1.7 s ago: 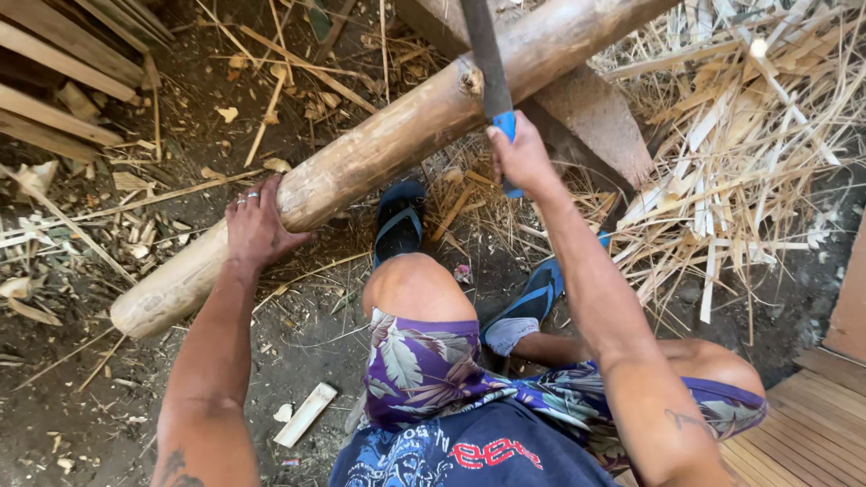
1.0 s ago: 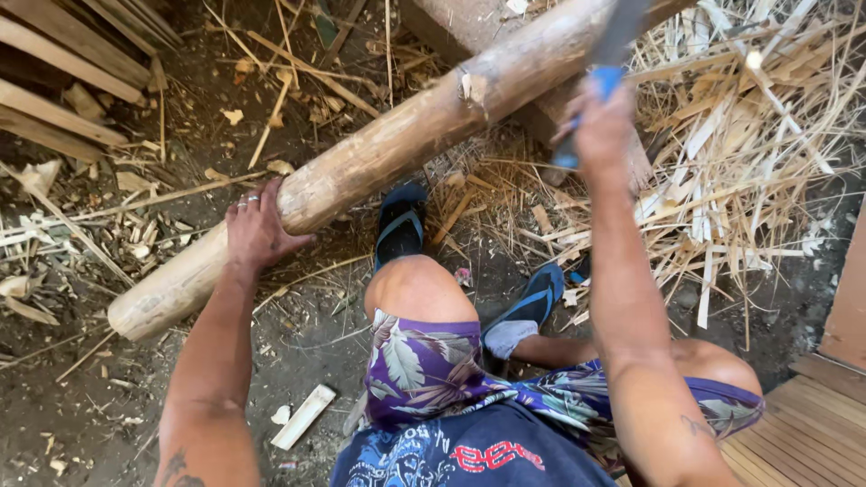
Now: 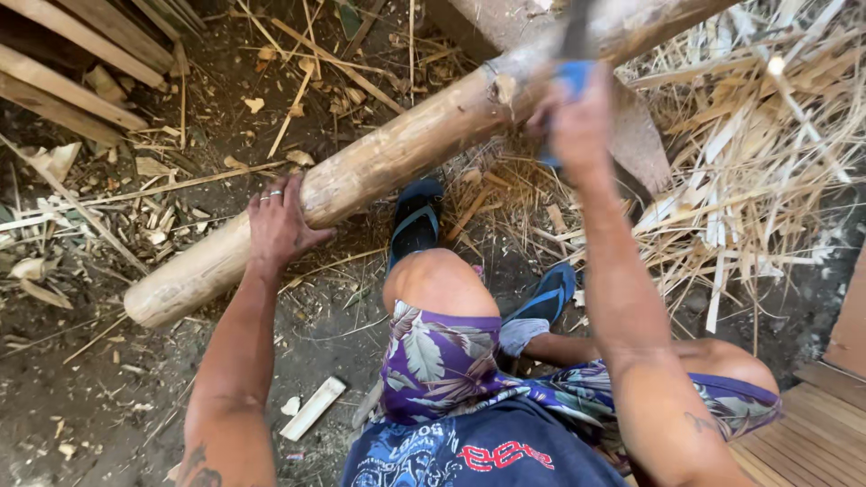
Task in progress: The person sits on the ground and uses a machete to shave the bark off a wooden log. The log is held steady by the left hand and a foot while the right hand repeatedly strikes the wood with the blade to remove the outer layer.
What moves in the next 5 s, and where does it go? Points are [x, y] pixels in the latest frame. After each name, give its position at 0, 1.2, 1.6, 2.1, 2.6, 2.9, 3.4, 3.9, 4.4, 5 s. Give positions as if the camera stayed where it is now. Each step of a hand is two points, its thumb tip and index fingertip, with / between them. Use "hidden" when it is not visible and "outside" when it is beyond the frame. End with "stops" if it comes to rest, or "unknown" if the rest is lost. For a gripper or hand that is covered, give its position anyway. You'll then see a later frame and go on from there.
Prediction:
long bamboo log: [399, 146] [404, 144] [403, 145] [404, 145] [409, 144] [407, 141] [369, 173] [353, 196] stops
machete with blue handle: [575, 61] [459, 119] [687, 57] [668, 65] [635, 72] [419, 115] [584, 104] [588, 106] [525, 121] [607, 94]
left hand: [333, 238]/[295, 172] [336, 234]/[299, 167] [340, 233]/[301, 167] [338, 232]/[300, 166] [338, 235]/[302, 167] [338, 230]/[301, 162] [362, 231]/[324, 148] [373, 231]/[350, 138] [374, 236]/[350, 141] [378, 243]/[352, 150]
right hand: [562, 77]/[558, 72] [478, 168]/[481, 165] [639, 71]/[643, 68] [625, 79]/[636, 70] [598, 89]/[604, 88] [448, 177]/[455, 170] [574, 176]/[602, 158] [592, 170]/[613, 169] [557, 182]/[579, 183] [609, 148]/[629, 157]

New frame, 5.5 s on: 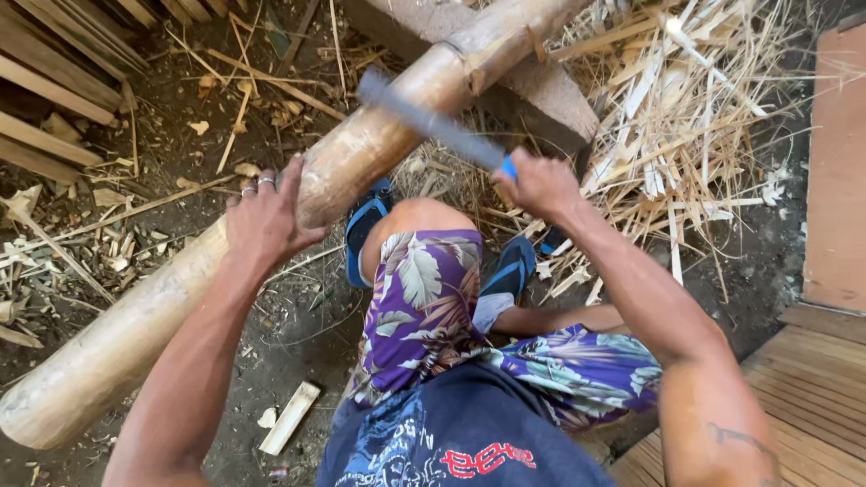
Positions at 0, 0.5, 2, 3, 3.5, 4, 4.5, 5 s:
long bamboo log: [309, 193] [313, 194] [300, 160] [303, 161] [306, 170] [307, 164] [306, 175] [311, 170]
machete with blue handle: [453, 133] [590, 88] [499, 86] [470, 113] [493, 98] [451, 116] [435, 158] [467, 118]
left hand: [329, 236]/[293, 153] [334, 240]/[303, 156] [325, 199]/[283, 122] [323, 200]/[285, 124] [323, 213]/[292, 124] [323, 209]/[289, 130] [329, 216]/[299, 130] [335, 214]/[305, 134]
right hand: [502, 175]/[526, 170] [566, 131]/[571, 148] [518, 138]/[535, 145] [497, 149]/[519, 151] [504, 162]/[526, 156] [494, 170]/[514, 166] [488, 195]/[512, 178] [509, 164]/[536, 153]

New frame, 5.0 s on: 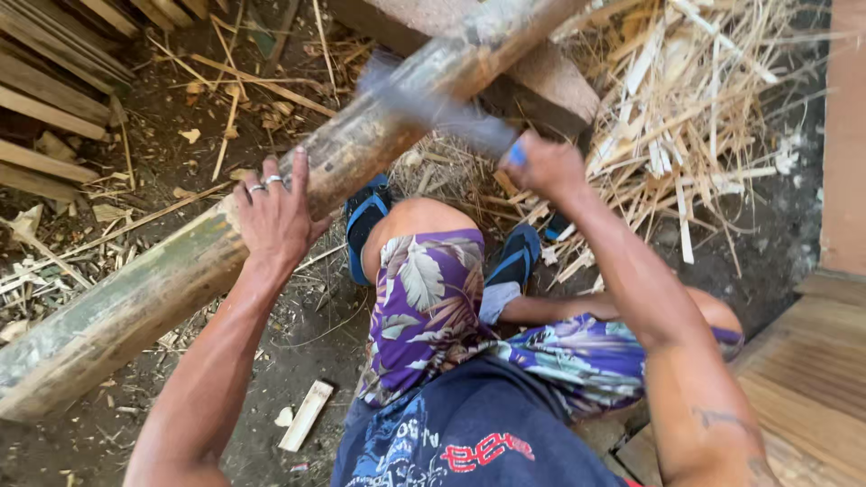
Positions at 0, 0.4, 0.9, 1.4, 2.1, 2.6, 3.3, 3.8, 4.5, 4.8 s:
long bamboo log: [304, 183] [312, 189] [348, 173] [303, 158] [292, 168] [297, 165] [324, 157] [305, 174] [302, 179] [307, 180]
machete with blue handle: [457, 119] [526, 76] [506, 87] [508, 77] [523, 69] [545, 79] [527, 28] [478, 82] [421, 161] [477, 105]
left hand: [331, 225]/[296, 148] [344, 229]/[316, 161] [322, 196]/[309, 168] [309, 202]/[281, 118] [320, 209]/[282, 129] [317, 213]/[282, 132] [328, 215]/[290, 132] [326, 219]/[291, 135] [328, 227]/[298, 144] [335, 230]/[303, 150]
right hand: [503, 163]/[530, 150] [550, 122]/[572, 128] [510, 151]/[532, 154] [512, 139]/[532, 138] [534, 120]/[549, 134] [549, 111]/[565, 115] [532, 77]/[551, 83] [500, 139]/[517, 149] [472, 199]/[493, 185] [509, 145]/[533, 152]

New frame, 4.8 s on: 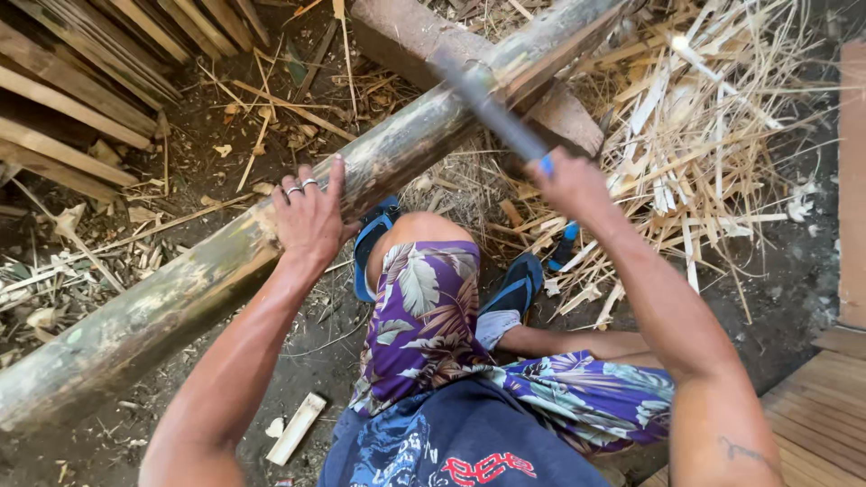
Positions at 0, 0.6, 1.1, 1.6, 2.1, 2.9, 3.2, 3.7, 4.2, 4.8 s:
long bamboo log: [338, 183] [338, 154] [331, 171] [328, 163] [325, 161] [329, 165] [327, 167] [330, 174] [334, 196] [341, 194]
machete with blue handle: [503, 122] [532, 100] [533, 109] [441, 142] [566, 88] [553, 84] [445, 158] [475, 127] [535, 101] [442, 181]
left hand: [360, 231]/[336, 154] [353, 199]/[325, 122] [344, 197]/[326, 136] [346, 206]/[313, 126] [344, 206]/[309, 127] [343, 204]/[312, 129] [341, 204]/[309, 131] [350, 218]/[314, 140] [356, 232]/[331, 149] [367, 232]/[337, 145]
right hand: [532, 161]/[555, 170] [536, 164]/[559, 160] [533, 169]/[555, 160] [486, 188]/[508, 177] [568, 118]/[584, 124] [560, 123]/[574, 133] [500, 183]/[521, 182] [503, 180]/[523, 181] [544, 148]/[559, 158] [498, 219]/[521, 205]

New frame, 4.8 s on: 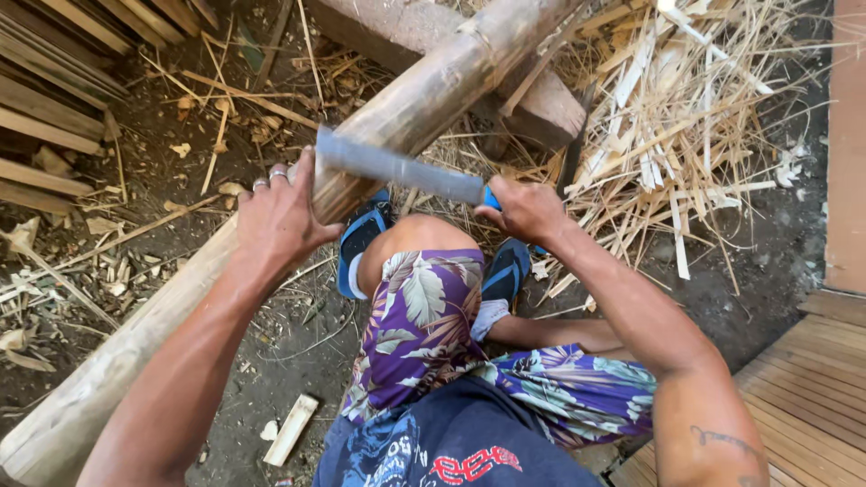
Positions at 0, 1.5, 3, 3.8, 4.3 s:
long bamboo log: [311, 200] [306, 209] [302, 122] [323, 81] [352, 135]
machete with blue handle: [419, 174] [512, 79] [532, 85] [547, 105] [524, 104]
left hand: [342, 238]/[301, 147] [352, 242]/[318, 159] [357, 142]/[323, 54] [472, 30]/outside [407, 149]/[380, 57]
right hand: [481, 211]/[504, 194] [538, 125]/[553, 130] [512, 143]/[526, 146] [510, 158]/[517, 165] [495, 156]/[501, 164]

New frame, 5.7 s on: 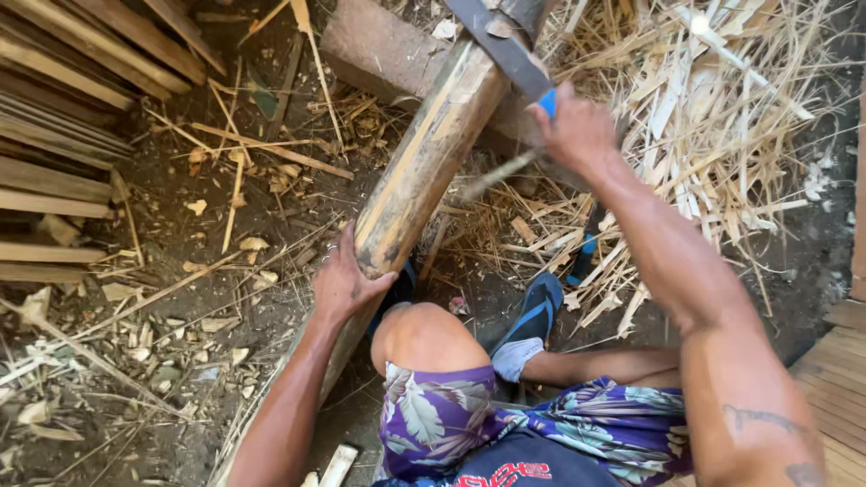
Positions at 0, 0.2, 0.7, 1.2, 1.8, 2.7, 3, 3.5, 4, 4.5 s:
long bamboo log: [379, 237] [383, 224] [387, 214] [400, 205] [356, 198] [284, 278] [291, 288] [292, 286] [296, 286] [297, 280]
machete with blue handle: [511, 57] [506, 65] [565, 5] outside [566, 77] [535, 109] [390, 178] [409, 163] [464, 137] [495, 120]
left hand: [392, 276]/[344, 217] [391, 278]/[343, 219] [391, 277]/[341, 218] [393, 266]/[356, 205] [291, 324]/[263, 257] [298, 328]/[245, 276] [306, 328]/[253, 279] stops
right hand: [531, 104]/[559, 106] [508, 119]/[534, 118] [560, 40]/[572, 61] outside [563, 138]/[590, 137] [535, 173]/[555, 170] [422, 232]/[437, 213] [436, 198]/[441, 192] [468, 166]/[474, 161] [482, 150]/[492, 140]

